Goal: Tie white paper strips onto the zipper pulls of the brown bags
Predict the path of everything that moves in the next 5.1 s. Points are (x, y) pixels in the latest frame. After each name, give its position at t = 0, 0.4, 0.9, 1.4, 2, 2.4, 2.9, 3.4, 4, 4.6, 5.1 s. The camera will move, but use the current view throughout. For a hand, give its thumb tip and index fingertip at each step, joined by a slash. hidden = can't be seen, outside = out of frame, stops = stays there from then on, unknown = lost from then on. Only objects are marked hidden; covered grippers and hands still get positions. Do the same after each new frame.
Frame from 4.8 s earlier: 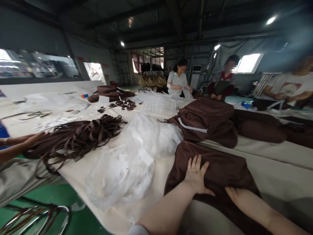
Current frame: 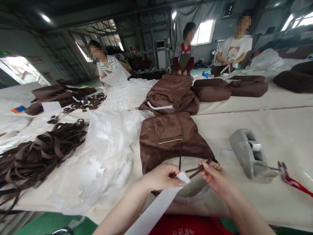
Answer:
brown shoulder bag with gold zipper: (171, 140) (174, 139) (175, 138) (178, 137) (182, 135) (183, 135) (183, 136) (184, 136) (185, 137) (183, 137) (180, 136)
white paper strip: (159, 204) (163, 203) (165, 200) (168, 197) (173, 196) (173, 195) (174, 193) (175, 194) (177, 194) (176, 195) (158, 191)
left hand: (186, 191)/(180, 188) (185, 185)/(178, 187) (188, 184)/(182, 184) (190, 183)/(183, 183) (196, 182)/(187, 185) (195, 182)/(186, 184) (197, 182)/(188, 182) (196, 179)/(192, 179) (200, 168)/(193, 176) (200, 172)/(190, 180) (190, 175)/(179, 180)
right hand: (204, 165)/(206, 167) (205, 170)/(206, 168) (204, 175)/(203, 173) (207, 178)/(206, 176) (213, 178)/(212, 177) (212, 177)/(210, 176) (213, 175)/(210, 175) (212, 174)/(210, 176) (204, 165)/(207, 174) (207, 165)/(205, 165) (201, 171)/(193, 171)

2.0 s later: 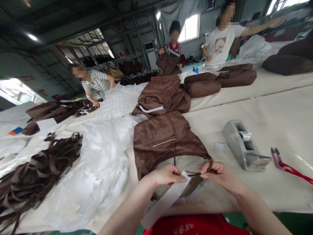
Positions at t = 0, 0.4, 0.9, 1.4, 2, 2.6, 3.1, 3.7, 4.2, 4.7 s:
white paper strip: (166, 199) (167, 198) (168, 196) (168, 197) (170, 197) (169, 198) (151, 196) (169, 190) (178, 188) (184, 183)
left hand: (188, 182)/(181, 186) (188, 182)/(181, 185) (189, 182)/(182, 182) (189, 179)/(185, 179) (191, 167)/(186, 176) (191, 171)/(183, 180) (181, 175)/(172, 182) (192, 167)/(187, 173) (197, 163)/(194, 171) (201, 158)/(200, 164)
right hand: (203, 176)/(203, 175) (203, 175)/(201, 173) (203, 173)/(202, 172) (203, 172)/(203, 173) (195, 163)/(199, 172) (198, 163)/(198, 163) (194, 169)/(187, 170) (205, 168)/(196, 166) (210, 158)/(204, 151) (209, 153)/(207, 152)

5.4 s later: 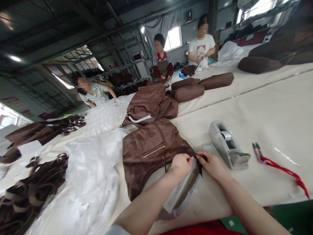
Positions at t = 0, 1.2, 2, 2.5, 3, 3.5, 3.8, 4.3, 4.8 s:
brown shoulder bag with gold zipper: (153, 149) (142, 153) (139, 153) (138, 155) (140, 154) stops
white paper strip: (178, 189) (179, 189) (182, 186) (184, 184) (184, 182) (180, 185) (179, 190) (178, 196) (178, 197)
piece of clear tape: hidden hidden hidden hidden (236, 151) (248, 166) (202, 165) (190, 166) (188, 169)
left hand: (192, 158)/(191, 163) (190, 160)/(193, 167) (189, 170)/(191, 168) (189, 167)/(192, 173) (191, 164)/(192, 173) (191, 164)/(192, 173) (192, 165)/(193, 174) (189, 168)/(192, 174) (188, 163)/(189, 172)
right hand: (198, 156)/(196, 156) (189, 160)/(193, 170) (188, 161)/(193, 170) (195, 160)/(198, 166) (240, 152)/(239, 153) (251, 168)/(251, 172) (205, 167)/(205, 170) (189, 167)/(192, 173) (189, 171)/(190, 176)

